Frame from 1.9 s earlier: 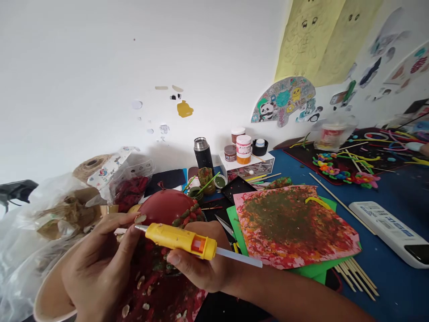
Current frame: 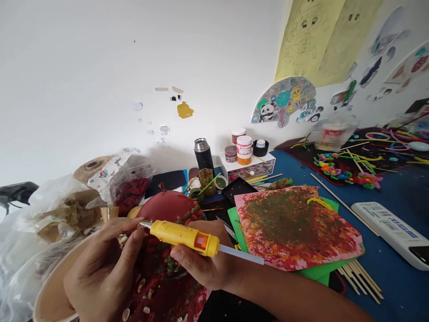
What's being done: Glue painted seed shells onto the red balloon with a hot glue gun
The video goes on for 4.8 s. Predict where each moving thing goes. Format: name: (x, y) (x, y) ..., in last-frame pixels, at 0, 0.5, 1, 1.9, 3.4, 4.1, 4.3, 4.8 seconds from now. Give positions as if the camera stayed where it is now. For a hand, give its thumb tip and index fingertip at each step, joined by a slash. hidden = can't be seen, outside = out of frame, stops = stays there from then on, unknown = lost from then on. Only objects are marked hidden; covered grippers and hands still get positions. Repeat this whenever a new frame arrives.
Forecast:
yellow hot glue gun: (184, 238) (184, 238) (184, 238) (183, 238) (188, 225) (187, 220) stops
painted seed shell: (142, 224) (141, 225) (138, 226) (135, 227) (154, 234) (167, 235) stops
left hand: (139, 228)/(137, 226) (139, 228)/(136, 227) (136, 230)/(134, 228) (133, 229)/(127, 228) (152, 238)/(149, 237) (165, 241)/(166, 238) (165, 239)/(166, 236) (164, 238)/(163, 236)
right hand: (162, 254)/(177, 259) (169, 254)/(179, 259) (169, 254)/(180, 260) (162, 255)/(178, 258) (152, 246)/(162, 238) (149, 240)/(163, 242) (147, 244)/(165, 245) (143, 255)/(164, 241)

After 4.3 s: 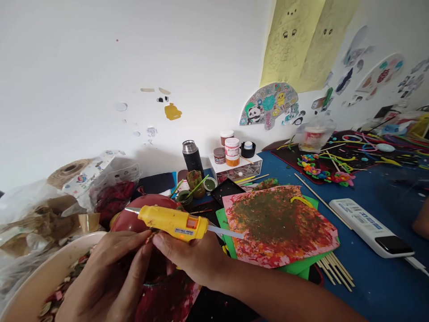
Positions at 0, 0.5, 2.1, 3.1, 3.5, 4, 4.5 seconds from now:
yellow hot glue gun: (174, 224) (171, 224) (165, 224) (165, 231) (167, 235) (167, 239) (168, 238)
painted seed shell: (149, 239) (149, 239) (144, 244) (119, 240) (110, 239) (115, 238) (115, 237)
left hand: (148, 244)/(149, 241) (147, 243)/(146, 242) (136, 249)/(132, 250) unknown
right hand: (127, 250)/(149, 250) (122, 262)/(148, 247) (129, 259)/(161, 262) (132, 256)/(150, 263) (139, 250)/(151, 270) (135, 258)/(150, 267) (134, 257)/(145, 267)

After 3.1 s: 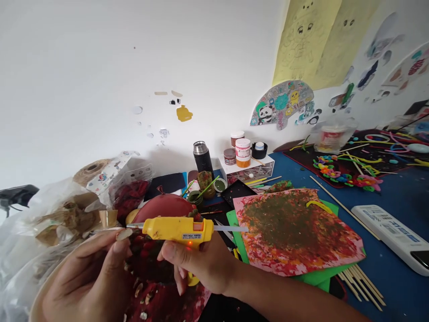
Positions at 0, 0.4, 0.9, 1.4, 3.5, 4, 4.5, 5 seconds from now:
yellow hot glue gun: (178, 231) (180, 235) (180, 239) (181, 239) (186, 233) (189, 228) (185, 230) (181, 235)
right hand: (149, 255)/(164, 262) (156, 249)/(164, 269) (150, 256)/(163, 266) (150, 255)/(159, 265) (162, 245)/(171, 263) (167, 236)/(173, 257) (164, 239)/(175, 263) (155, 244)/(161, 257)

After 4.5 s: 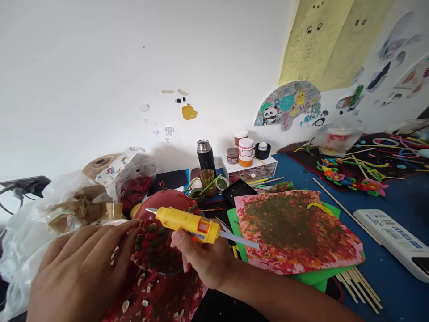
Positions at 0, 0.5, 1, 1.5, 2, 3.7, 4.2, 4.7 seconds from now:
yellow hot glue gun: (187, 224) (183, 229) (177, 234) (180, 233) (181, 234) (172, 250) (171, 259) (204, 213)
left hand: (129, 233)/(136, 227) (130, 238)/(138, 228) (136, 230)/(137, 233) (140, 234)/(144, 223) (143, 233)/(145, 217) unknown
right hand: (167, 230)/(177, 255) (159, 234)/(163, 248) (153, 247)/(155, 255) (155, 246)/(160, 258) (154, 246)/(158, 253) (132, 297)/(166, 277) (134, 314)/(157, 284) (185, 217)/(182, 237)

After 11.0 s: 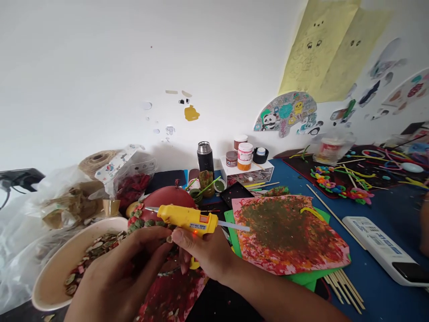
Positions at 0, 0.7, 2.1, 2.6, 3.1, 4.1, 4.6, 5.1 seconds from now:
yellow hot glue gun: (188, 219) (183, 225) (175, 239) (173, 242) (172, 245) (167, 255) (170, 253) (177, 239)
painted seed shell: (169, 239) (164, 244) hidden (157, 256) (156, 258) (147, 272) hidden hidden
left hand: (164, 249)/(165, 233) (152, 252)/(158, 238) unknown
right hand: (162, 238)/(177, 252) (150, 253)/(163, 250) (137, 278)/(141, 248) (139, 281)/(141, 264) (135, 288)/(139, 259) (130, 305)/(136, 285) (136, 290)/(139, 285) (150, 261)/(158, 275)

